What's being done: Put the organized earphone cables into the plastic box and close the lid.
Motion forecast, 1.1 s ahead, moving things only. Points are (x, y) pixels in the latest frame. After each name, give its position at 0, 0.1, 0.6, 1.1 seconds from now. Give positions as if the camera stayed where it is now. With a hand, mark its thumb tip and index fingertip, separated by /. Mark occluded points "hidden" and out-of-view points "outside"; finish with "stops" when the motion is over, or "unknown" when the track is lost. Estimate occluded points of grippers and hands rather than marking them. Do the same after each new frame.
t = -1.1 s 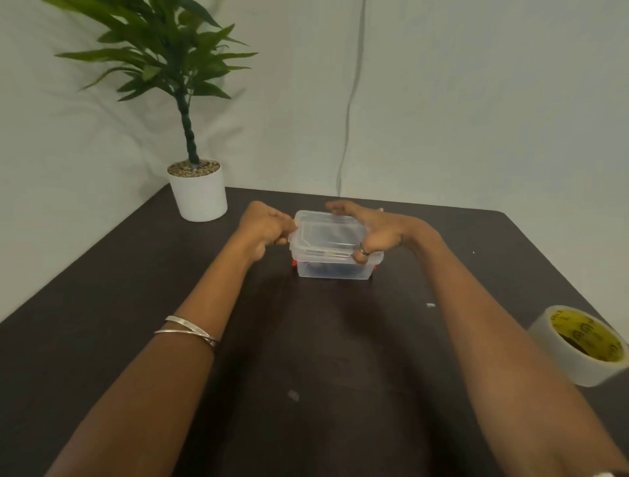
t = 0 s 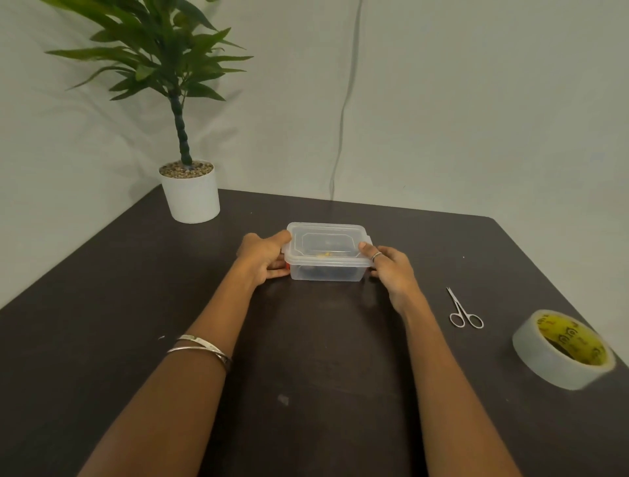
left hand: (294, 235)/(277, 240) (292, 235)/(270, 240) (285, 235)/(290, 253) (295, 235)/(293, 247)

